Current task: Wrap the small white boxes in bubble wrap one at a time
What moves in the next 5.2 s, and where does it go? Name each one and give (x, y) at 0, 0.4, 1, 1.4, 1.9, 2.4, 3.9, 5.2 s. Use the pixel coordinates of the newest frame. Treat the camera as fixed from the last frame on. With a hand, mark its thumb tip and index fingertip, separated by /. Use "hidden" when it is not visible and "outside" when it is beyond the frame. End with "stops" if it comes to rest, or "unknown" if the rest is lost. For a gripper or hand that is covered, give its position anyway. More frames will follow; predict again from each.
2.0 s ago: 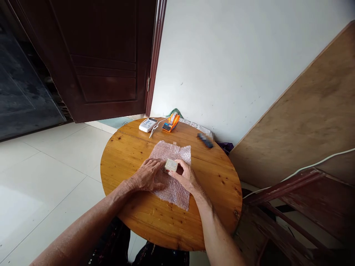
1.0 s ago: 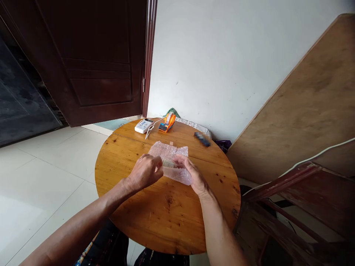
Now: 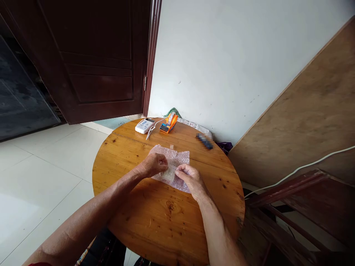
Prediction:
pink bubble wrap sheet: (171, 168) (171, 171) (169, 165) (166, 164) (164, 163) (172, 162) (171, 166) (171, 168)
left hand: (166, 167)/(167, 167) (165, 169)/(165, 171) (164, 167)/(163, 166) (149, 166)/(149, 160) (152, 168)/(154, 165) (165, 176)/(169, 176) (169, 179)/(171, 179) (166, 179)/(172, 166)
right hand: (176, 170)/(177, 172) (176, 173)/(177, 173) (164, 177)/(165, 175) (165, 177)/(162, 174) (164, 176)/(163, 176) (165, 177)/(165, 168) (172, 166)/(175, 161) (184, 161)/(179, 149)

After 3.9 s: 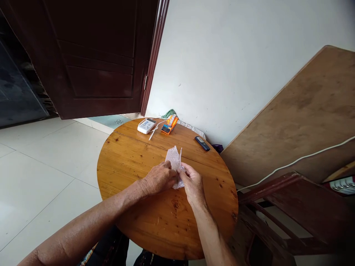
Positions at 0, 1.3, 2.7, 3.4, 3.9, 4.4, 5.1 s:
pink bubble wrap sheet: (175, 167) (175, 169) (175, 170) (175, 165) (173, 173) (172, 181) (170, 171)
left hand: (173, 180)/(175, 179) (170, 180)/(176, 167) (172, 179)/(179, 173) (171, 178)/(175, 177) (168, 175)/(166, 161) (166, 181)/(170, 171) (169, 166)/(165, 168)
right hand: (177, 167)/(178, 162) (188, 163)/(183, 151) (173, 156)/(174, 157) (175, 153)/(180, 155) (175, 170)/(179, 172) (175, 183)/(170, 182) (173, 165)/(171, 162)

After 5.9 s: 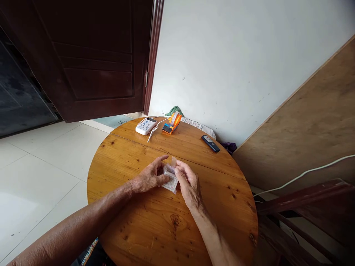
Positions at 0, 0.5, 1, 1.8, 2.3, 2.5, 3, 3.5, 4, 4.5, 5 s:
left hand: (170, 178)/(169, 156) (173, 181)/(172, 160) (168, 174)/(167, 158) (167, 175)/(167, 159) (166, 173)/(168, 169) (166, 173)/(169, 169) (163, 174)/(168, 170) (156, 166)/(161, 163) (158, 168)/(162, 167) (154, 160)/(155, 158) (160, 168)/(161, 162)
right hand: (175, 167)/(174, 162) (177, 167)/(178, 165) (173, 169)/(170, 170) (171, 180)/(167, 172) (170, 178)/(166, 172) (169, 178)/(165, 173) (180, 174)/(177, 170) (179, 176)/(174, 167) (179, 174)/(175, 173) (180, 174)/(178, 168) (174, 176)/(171, 169)

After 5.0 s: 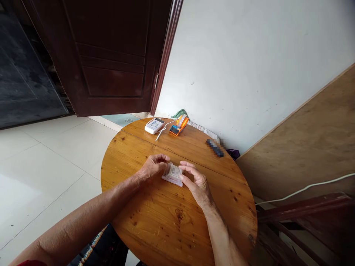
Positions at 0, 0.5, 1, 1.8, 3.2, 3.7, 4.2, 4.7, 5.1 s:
small white box: hidden hidden hidden hidden (175, 179) (179, 179) (222, 189) (220, 189) (220, 192)
pink bubble wrap sheet: (174, 174) (174, 174) (178, 171) (176, 175) (178, 188) (178, 189) (177, 186) (170, 184) (171, 184)
left hand: (168, 166)/(169, 161) (170, 170)/(172, 161) (174, 173)/(172, 153) (176, 170)/(178, 163) (165, 168)/(166, 170) (166, 173)/(170, 166) (159, 178)/(166, 171) (159, 190)/(164, 165) (160, 180)/(164, 165)
right hand: (181, 175)/(178, 168) (178, 166)/(177, 158) (183, 152)/(182, 150) (189, 162)/(183, 158) (181, 229)/(182, 239) (183, 183)/(183, 170) (221, 192)/(222, 183) (179, 196)/(183, 176) (215, 189)/(215, 181)

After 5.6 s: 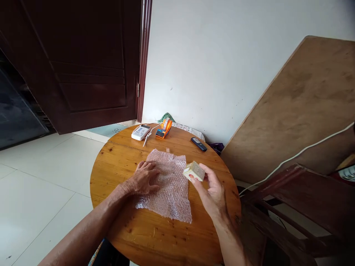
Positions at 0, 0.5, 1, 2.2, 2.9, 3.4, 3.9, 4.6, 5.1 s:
small white box: (194, 171) (166, 177) (166, 177) (167, 175) hidden hidden hidden hidden hidden
pink bubble wrap sheet: (166, 185) (165, 186) (164, 186) (168, 170) (168, 171) (163, 171) (168, 170) (175, 181) (177, 181)
left hand: (158, 190)/(160, 174) (153, 186)/(161, 171) (150, 186)/(161, 172) (161, 173)/(162, 173) (164, 178)/(158, 177) (149, 174)/(143, 169) (163, 176)/(162, 176) (166, 185)/(170, 184) (167, 188)/(172, 183)
right hand: (192, 177)/(196, 166) (176, 186)/(176, 172) (170, 183)/(166, 169) (174, 172)/(172, 163) (169, 186)/(166, 185) (159, 188)/(162, 185) (165, 187)/(163, 175) (185, 183)/(181, 175) (182, 187)/(191, 195)

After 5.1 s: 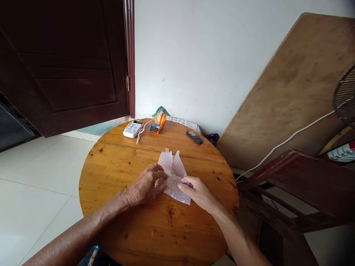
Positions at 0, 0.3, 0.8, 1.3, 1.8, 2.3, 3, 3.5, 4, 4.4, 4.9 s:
pink bubble wrap sheet: (174, 177) (175, 179) (174, 178) (169, 176) (169, 176) (169, 176) (170, 178) (171, 176) (172, 177) (171, 186) (168, 193)
left hand: (164, 185)/(169, 180) (168, 190)/(171, 185) (169, 189)/(172, 188) (166, 190)/(172, 173) (166, 186)/(168, 179) (166, 187)/(168, 180) (167, 187)/(172, 184) (167, 187)/(173, 181) (166, 186)/(169, 179) (165, 187)/(168, 174) (164, 199)/(169, 188)
right hand: (179, 183)/(189, 191) (183, 183)/(185, 184) (178, 177)/(179, 169) (174, 185)/(174, 163) (179, 186)/(176, 164) (181, 178)/(179, 163) (174, 165)/(175, 159) (170, 166)/(169, 168) (173, 171)/(171, 175) (175, 185)/(168, 185) (177, 201)/(170, 189)

